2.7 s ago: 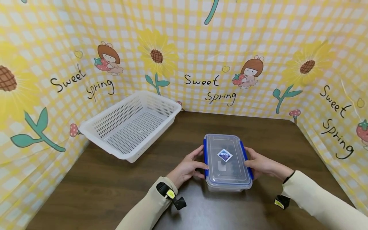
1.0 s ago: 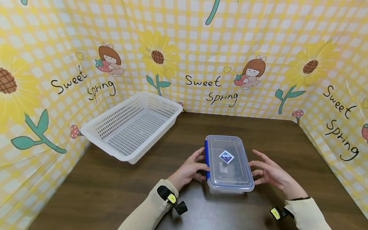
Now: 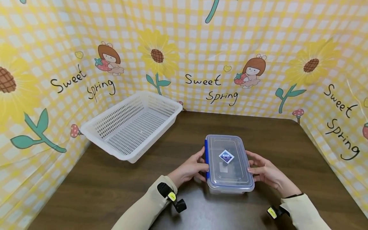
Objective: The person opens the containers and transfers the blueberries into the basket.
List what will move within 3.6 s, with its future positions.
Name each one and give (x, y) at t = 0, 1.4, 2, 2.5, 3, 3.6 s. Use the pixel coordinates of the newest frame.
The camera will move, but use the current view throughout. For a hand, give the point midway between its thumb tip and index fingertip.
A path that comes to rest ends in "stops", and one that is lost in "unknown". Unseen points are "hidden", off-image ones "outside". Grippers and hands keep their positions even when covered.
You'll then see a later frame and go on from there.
left hand: (201, 158) (199, 158) (196, 164) (194, 162) (197, 160) (201, 166)
right hand: (239, 159) (239, 159) (238, 159) (243, 163) (246, 166) (241, 169)

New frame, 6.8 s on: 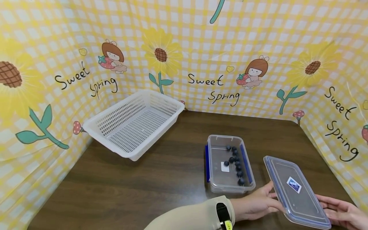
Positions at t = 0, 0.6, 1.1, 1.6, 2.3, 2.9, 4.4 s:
clear plastic lid with diamond label: (295, 190) (288, 192) stops
left hand: (274, 192) (268, 194) (267, 188) (241, 149) (213, 138) (220, 147) (223, 164)

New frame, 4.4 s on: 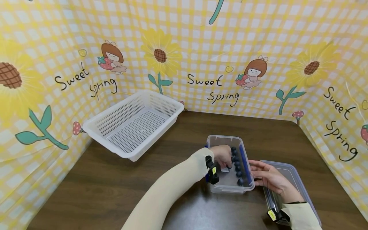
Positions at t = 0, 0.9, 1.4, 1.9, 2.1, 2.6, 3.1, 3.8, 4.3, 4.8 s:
blueberry: (228, 166) (227, 138) (204, 118) (175, 107) (161, 107) (142, 118) (153, 128) hidden hidden hidden
left hand: (223, 164) (219, 136) (199, 116) (169, 106) (156, 106) (139, 116) (135, 119) (161, 114) (183, 115) (208, 132)

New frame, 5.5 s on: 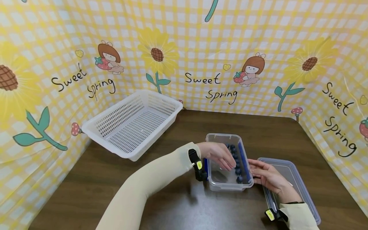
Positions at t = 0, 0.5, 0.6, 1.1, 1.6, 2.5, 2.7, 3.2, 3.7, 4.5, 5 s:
blueberry: (239, 180) (239, 180) (239, 180) (239, 180) (239, 181) hidden hidden hidden (238, 171) (212, 138) (187, 122)
left hand: (227, 164) (232, 176) (233, 178) (236, 180) (235, 177) (235, 183) (234, 184) (235, 182) (231, 169) (206, 136) (182, 120)

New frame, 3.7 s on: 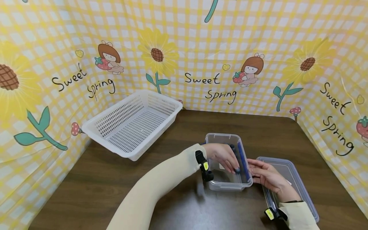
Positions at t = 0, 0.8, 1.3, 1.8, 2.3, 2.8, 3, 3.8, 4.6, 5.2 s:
blueberry: (237, 170) (212, 137) (187, 121) (164, 109) (144, 111) (155, 125) stops
left hand: (231, 168) (205, 136) (182, 120) (158, 109) (139, 109) (134, 113) (136, 112) (173, 105) (212, 137) (225, 160)

